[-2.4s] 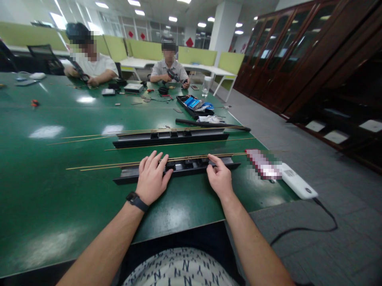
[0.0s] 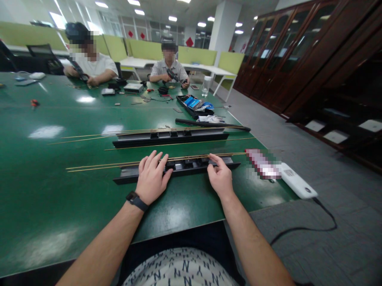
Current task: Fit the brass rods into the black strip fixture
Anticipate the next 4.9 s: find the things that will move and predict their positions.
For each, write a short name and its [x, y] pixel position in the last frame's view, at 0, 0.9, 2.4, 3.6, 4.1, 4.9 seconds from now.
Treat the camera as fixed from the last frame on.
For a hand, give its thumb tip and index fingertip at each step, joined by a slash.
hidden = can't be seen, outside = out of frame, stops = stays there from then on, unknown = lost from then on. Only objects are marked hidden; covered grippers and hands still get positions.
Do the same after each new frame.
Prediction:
long thin brass rod: [176, 160] [173, 160] [170, 161] [167, 161] [165, 162] [163, 161]

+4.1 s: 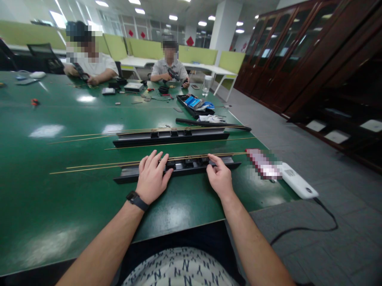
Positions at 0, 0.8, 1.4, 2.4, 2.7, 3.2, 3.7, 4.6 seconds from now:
long thin brass rod: [165, 161] [163, 161] [161, 161] [159, 161] [158, 161] [157, 161] [156, 161] [153, 162]

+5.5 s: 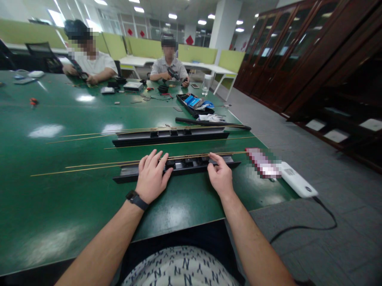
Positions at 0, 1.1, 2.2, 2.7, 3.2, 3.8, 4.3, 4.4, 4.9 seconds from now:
long thin brass rod: [150, 161] [146, 162] [141, 162] [142, 162] [137, 162] [135, 163] stops

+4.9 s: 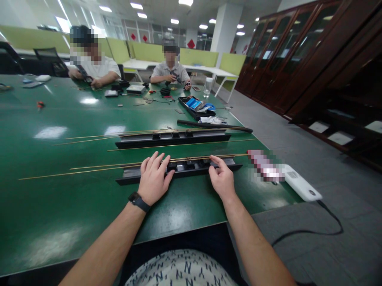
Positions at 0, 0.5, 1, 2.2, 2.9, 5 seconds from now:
right hand: [211, 167]/[210, 156] [211, 166]/[212, 156] [212, 166]/[212, 155] [263, 169]/[266, 163] [262, 168]/[267, 163] [221, 158]/[220, 154]

